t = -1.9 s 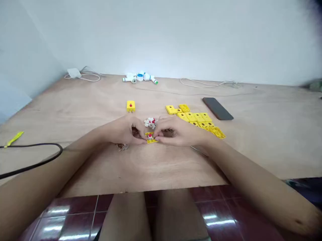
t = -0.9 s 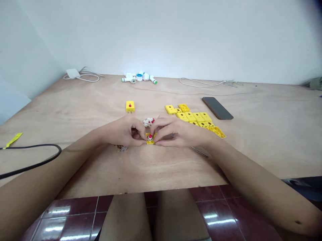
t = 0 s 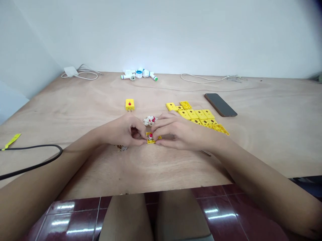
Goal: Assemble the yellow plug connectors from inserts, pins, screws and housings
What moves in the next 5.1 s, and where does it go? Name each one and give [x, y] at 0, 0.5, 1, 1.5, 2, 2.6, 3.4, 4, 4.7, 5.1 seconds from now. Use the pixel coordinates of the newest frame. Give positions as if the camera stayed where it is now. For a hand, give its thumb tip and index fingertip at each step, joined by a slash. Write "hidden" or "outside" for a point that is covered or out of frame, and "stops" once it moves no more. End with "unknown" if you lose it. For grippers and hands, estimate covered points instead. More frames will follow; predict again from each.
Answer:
small screwdriver with purple handle: [207, 153] [189, 143] [177, 136] [197, 75] hidden hidden hidden hidden [183, 112] [184, 110]
left hand: [146, 142]/[145, 146] [145, 144]/[146, 144] [144, 120]/[119, 123] [132, 106]/[113, 113] [139, 82]/[123, 90] [139, 99]/[127, 107] [139, 99]/[125, 107] [146, 107]/[134, 113] [169, 118]/[163, 117] [168, 119]/[163, 120]
right hand: [155, 143]/[153, 144] [153, 140]/[152, 144] [180, 140]/[174, 138] [190, 84]/[187, 84] [175, 97]/[183, 110] [182, 123]/[184, 126] [178, 125]/[183, 129] [177, 119]/[179, 120] [164, 116]/[165, 118] [163, 114]/[163, 116]

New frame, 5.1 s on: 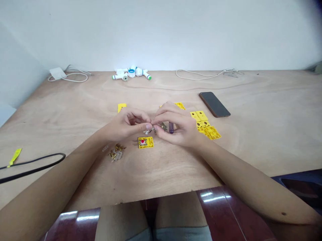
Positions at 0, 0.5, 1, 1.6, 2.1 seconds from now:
small screwdriver with purple handle: [172, 127] [174, 125] [161, 139] stops
tiny metal screw: [152, 125] [152, 123] [144, 139] hidden hidden
left hand: [158, 133]/[153, 131] [154, 129]/[149, 129] [143, 152]/[142, 144] stops
right hand: [154, 126]/[153, 129] [156, 124]/[155, 125] [147, 141]/[148, 144] stops

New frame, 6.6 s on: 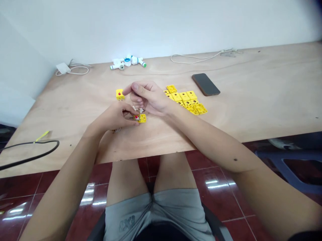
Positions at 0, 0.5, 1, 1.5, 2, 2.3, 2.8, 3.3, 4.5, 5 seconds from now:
small screwdriver with purple handle: [138, 104] [139, 107] [137, 109] [137, 108] [137, 110] [136, 110] [137, 108] [136, 103] [135, 97] [136, 103]
right hand: [132, 79]/[126, 95] [128, 91]/[123, 98] [128, 99]/[132, 106] [128, 96]/[129, 102] [130, 105]/[133, 108] [130, 105]/[137, 108] [131, 100]/[135, 104] [129, 97]/[115, 97] [127, 77]/[121, 91] [128, 89]/[121, 88]

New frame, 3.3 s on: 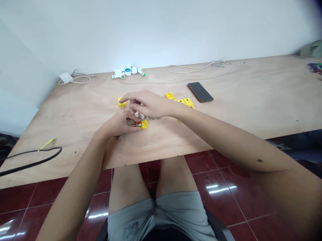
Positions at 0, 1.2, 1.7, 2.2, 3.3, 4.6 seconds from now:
small screwdriver with purple handle: [139, 110] [139, 106] [140, 111] [143, 111] [143, 115] [169, 128]
right hand: [133, 106]/[120, 106] [133, 89]/[126, 100] [134, 99]/[127, 98] [137, 95]/[127, 100] [135, 99]/[130, 108] [175, 138]/[169, 137]

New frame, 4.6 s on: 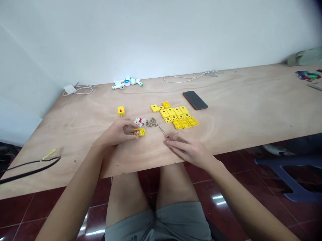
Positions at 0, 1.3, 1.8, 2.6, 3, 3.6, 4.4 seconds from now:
small screwdriver with purple handle: [167, 136] [174, 136] [174, 136] [174, 136] [174, 136] [174, 136] [169, 106]
tiny metal screw: hidden hidden hidden hidden [142, 113] [138, 112] [134, 108]
left hand: [139, 136]/[139, 129] [129, 116]/[118, 118] [129, 116]/[119, 119] [129, 117]/[119, 119] [140, 115]/[138, 114] [138, 114]/[139, 114] [135, 110]/[135, 110]
right hand: [171, 146]/[166, 144] [148, 123]/[149, 126] [150, 123]/[150, 126] [150, 123]/[150, 125] [142, 114]/[143, 114] [153, 110]/[159, 113] [164, 100]/[167, 105]

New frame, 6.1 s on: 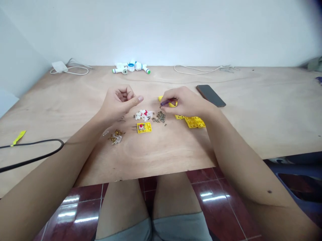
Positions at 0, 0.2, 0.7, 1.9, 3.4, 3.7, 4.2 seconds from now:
small screwdriver with purple handle: [168, 102] [167, 106] [172, 116] [171, 113] [162, 98] [159, 99] [158, 95]
tiny metal screw: hidden hidden hidden hidden [153, 104] [149, 99] [146, 95]
left hand: [148, 98]/[127, 103] [144, 96]/[119, 102] [142, 99]/[119, 104] [144, 102]/[120, 105] [157, 105]/[151, 108] [155, 100]/[147, 106] [151, 92]/[146, 102]
right hand: [163, 110]/[162, 111] [164, 113]/[163, 115] [169, 127]/[167, 127] [168, 121]/[166, 122] [152, 105]/[154, 105] [152, 101]/[149, 103] [148, 95]/[146, 97]

